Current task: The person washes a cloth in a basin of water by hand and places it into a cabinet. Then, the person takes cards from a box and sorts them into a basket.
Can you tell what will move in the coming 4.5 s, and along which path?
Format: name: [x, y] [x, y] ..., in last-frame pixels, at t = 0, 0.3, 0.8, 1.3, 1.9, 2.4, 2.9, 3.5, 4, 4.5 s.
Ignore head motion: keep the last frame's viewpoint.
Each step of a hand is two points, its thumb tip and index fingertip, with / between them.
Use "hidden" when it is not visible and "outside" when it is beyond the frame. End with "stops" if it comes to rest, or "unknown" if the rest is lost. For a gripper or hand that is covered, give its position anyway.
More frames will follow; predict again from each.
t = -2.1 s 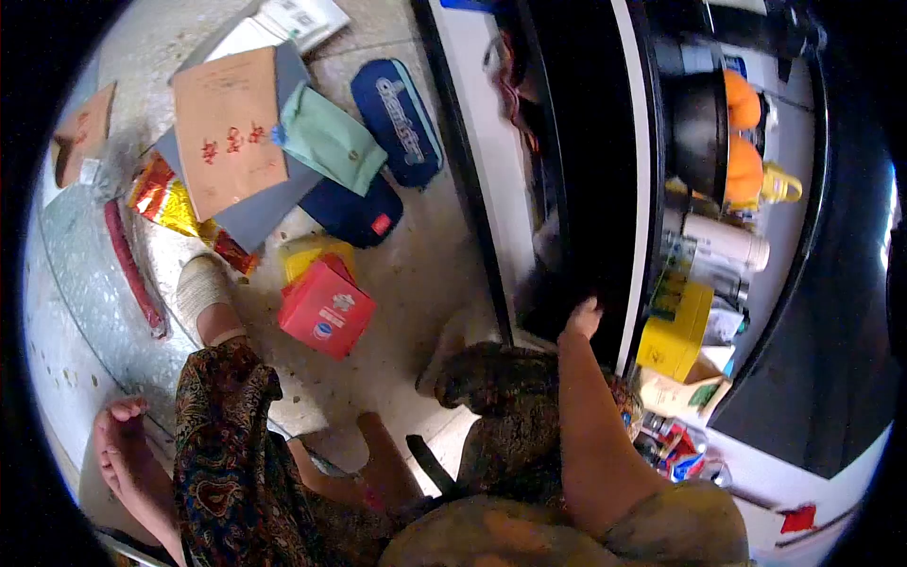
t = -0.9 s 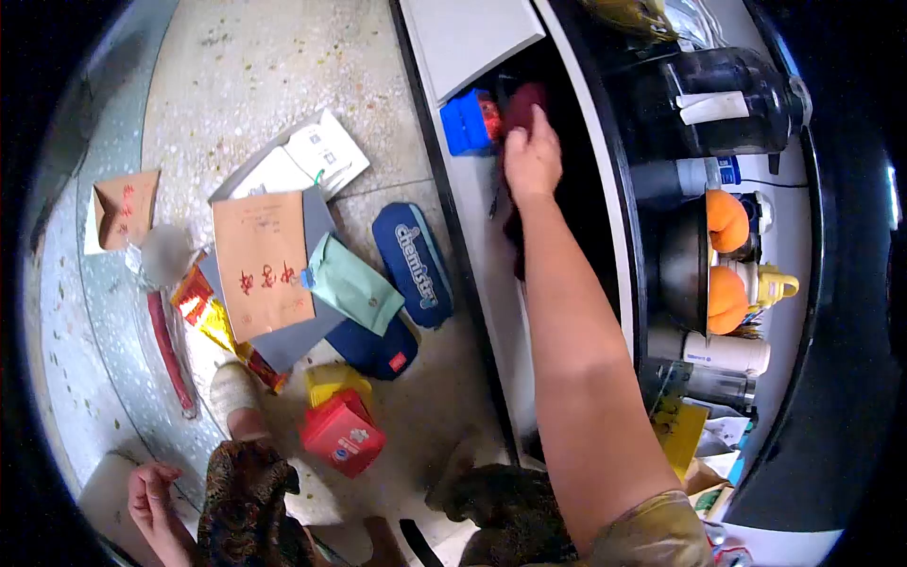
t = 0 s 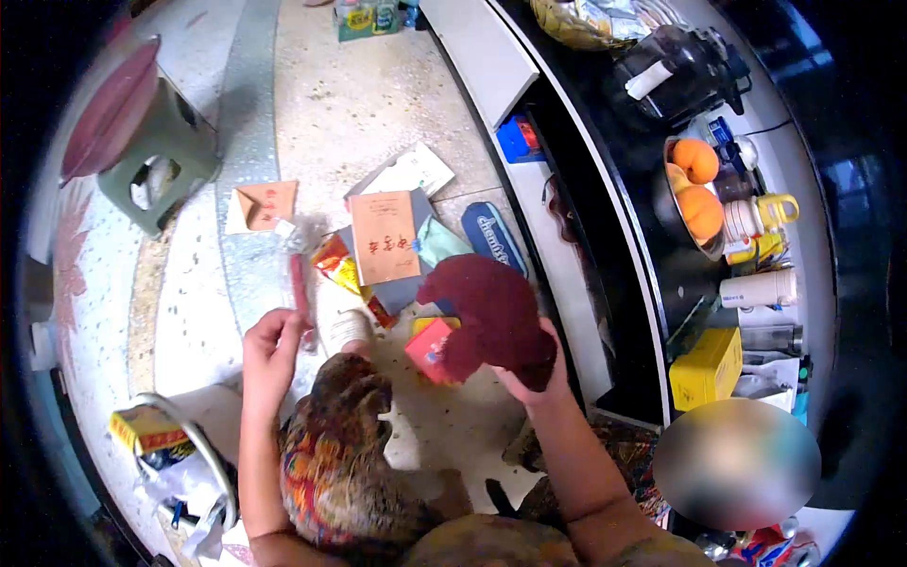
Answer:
maroon cloth: [489, 315] [534, 444] [558, 462] [526, 446] [361, 425] [303, 391] [288, 404] [271, 421] [286, 407] [382, 196]
left hand: [295, 319]/[305, 327] [371, 419]/[374, 396] [535, 500]/[552, 431] [490, 427]/[500, 398] [256, 397]/[308, 355] [197, 388]/[230, 343] unknown
right hand: [537, 315]/[501, 296] [605, 445]/[542, 411] [594, 424]/[552, 420] [581, 423]/[540, 427] [456, 450]/[457, 452] [465, 340]/[481, 324] unknown

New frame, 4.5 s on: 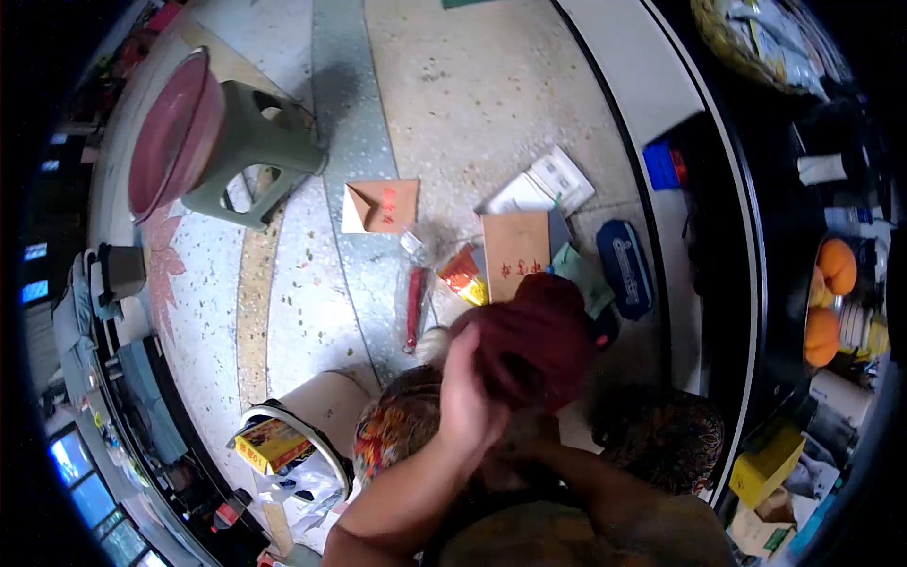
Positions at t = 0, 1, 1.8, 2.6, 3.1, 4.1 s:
maroon cloth: [531, 347] [342, 510] [377, 498] [327, 526] [525, 346] [538, 262]
green plastic stool: [255, 156] [255, 156] [255, 156] [255, 156] [255, 156] [258, 180]
left hand: [466, 327]/[506, 307] [256, 519]/[266, 494] [293, 508]/[310, 481] [266, 527]/[284, 518] [208, 250]/[226, 237] [208, 216]/[230, 195]
right hand: [507, 455]/[510, 453] [515, 428]/[514, 415] [542, 428]/[551, 417] [384, 559]/[328, 489] [583, 353]/[550, 305] [580, 262]/[564, 252]

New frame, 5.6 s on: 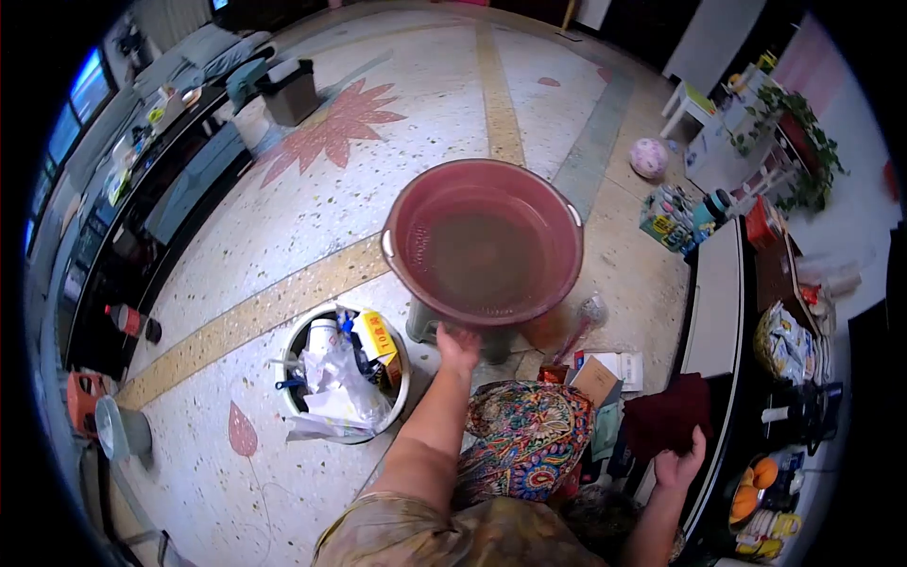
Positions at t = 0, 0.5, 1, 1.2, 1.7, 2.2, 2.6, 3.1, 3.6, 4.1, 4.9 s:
maroon cloth: [666, 417] [591, 267] [485, 262] [494, 254] [497, 251] [529, 202] [501, 214] [491, 240] [491, 250] [477, 245] [497, 232]
left hand: [439, 322]/[461, 322] [481, 342]/[492, 345] [447, 356]/[459, 352] [443, 349]/[455, 345] [437, 250]/[446, 241] [468, 214]/[467, 208] [450, 180]/[451, 184] [456, 195]/[458, 198] [467, 224]/[470, 230] [487, 209]/[496, 213] [435, 160]/[442, 150]
right hand: [699, 429]/[691, 404] [631, 283]/[630, 235] [505, 277]/[487, 252] [501, 305]/[472, 287] [515, 224]/[502, 214] [580, 184]/[567, 155] [581, 206]/[566, 173] [564, 234]/[558, 212] [552, 231]/[549, 217] [478, 259]/[483, 253] [580, 208]/[572, 206]

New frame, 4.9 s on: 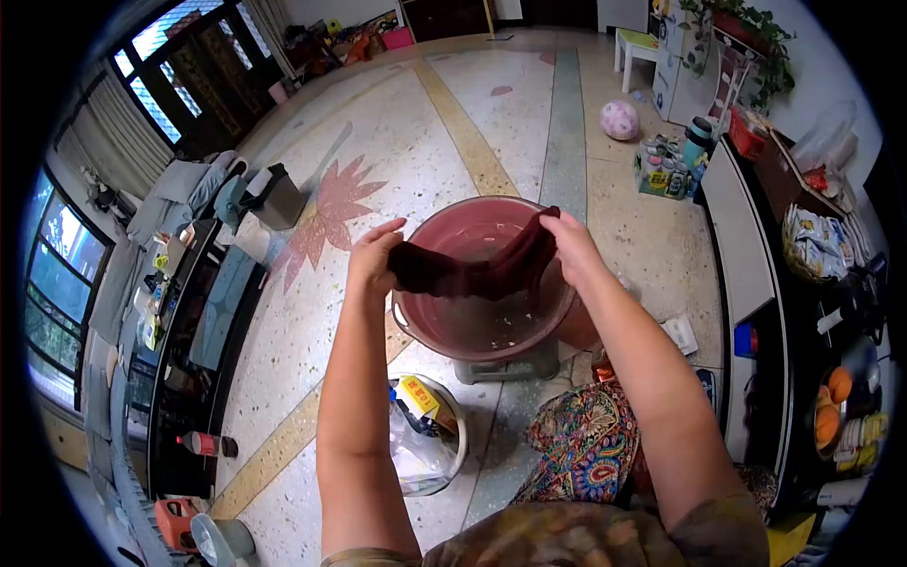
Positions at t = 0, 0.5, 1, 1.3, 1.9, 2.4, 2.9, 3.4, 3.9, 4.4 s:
maroon cloth: [479, 274] [490, 284] [494, 281] [485, 291] [469, 269] [460, 264] [471, 266] [493, 307] [492, 316] [473, 285]
left hand: [401, 234]/[405, 222] [425, 277]/[425, 273] [462, 286]/[454, 276] [461, 258]/[454, 259] [448, 221]/[444, 222] [417, 194]/[413, 194] [410, 227]/[408, 207] [449, 313]/[456, 298] [466, 323]/[463, 305] [449, 265]/[476, 265]
right hand: [545, 219]/[537, 219] [542, 250]/[547, 251] [528, 285]/[529, 265] [534, 285]/[532, 271] [488, 251]/[473, 236] [505, 285]/[500, 272] [531, 234]/[528, 231] [543, 290]/[531, 285] [520, 323]/[515, 294] [483, 280]/[459, 265]

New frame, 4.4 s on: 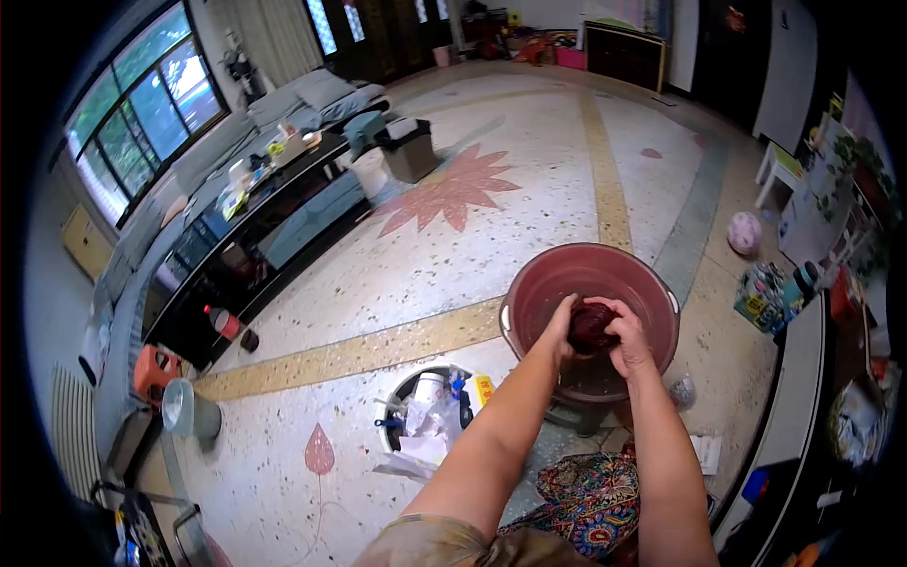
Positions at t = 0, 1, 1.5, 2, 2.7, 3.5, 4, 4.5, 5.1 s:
maroon cloth: [591, 326] [610, 326] [591, 344] [593, 342] [595, 316] [595, 344] [583, 352] [586, 319] [597, 311]
left hand: [574, 296]/[595, 308] [595, 298]/[597, 307] [565, 337]/[564, 314] [574, 309]/[586, 319] [587, 291]/[595, 303] [575, 317]/[557, 314] [574, 319]/[562, 323] [576, 294]/[597, 297] [612, 305]/[609, 304]
right hand: [609, 327]/[595, 303] [628, 294]/[616, 299] [608, 362]/[612, 333] [605, 340]/[602, 325] [582, 316]/[594, 305] [621, 327]/[630, 325] [598, 357]/[599, 338] [572, 321]/[592, 317] [599, 306]/[604, 302]

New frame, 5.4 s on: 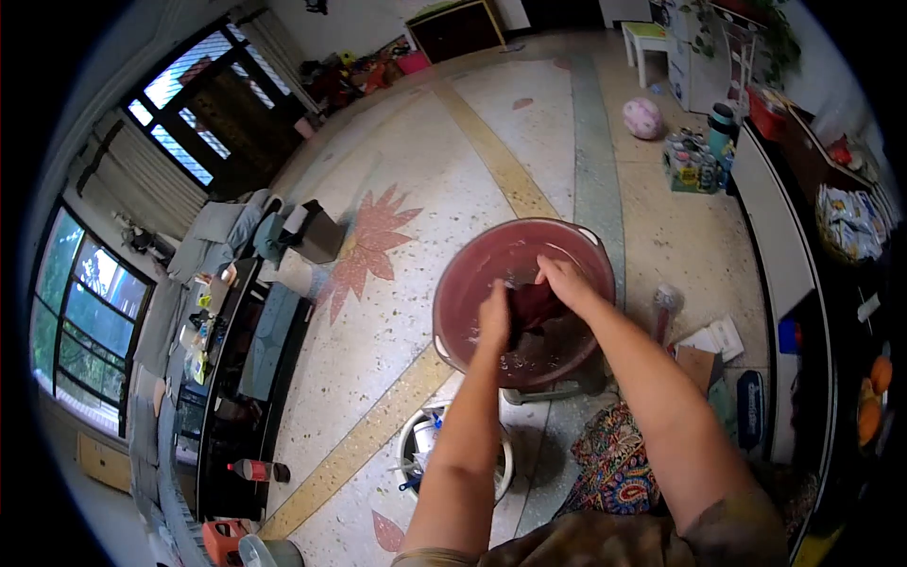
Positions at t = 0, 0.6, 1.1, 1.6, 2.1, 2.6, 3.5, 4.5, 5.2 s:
maroon cloth: [531, 308] [509, 308] [514, 305] [517, 307] [524, 304] [545, 307] [539, 303] [516, 268] [518, 329]
left hand: [495, 283]/[508, 295] [465, 280]/[472, 280] [503, 279]/[503, 267] [499, 284]/[496, 265] [473, 288]/[472, 279] [508, 321]/[509, 311] [524, 266]/[526, 259] [491, 220]/[492, 214] [501, 307]/[516, 307]
right hand: [540, 262]/[541, 274] [565, 316]/[566, 311] [543, 312]/[534, 300] [547, 309]/[544, 302] [573, 275]/[574, 265] [569, 329]/[566, 324] [588, 296]/[580, 285] [529, 315]/[531, 291] [531, 307]/[524, 299]

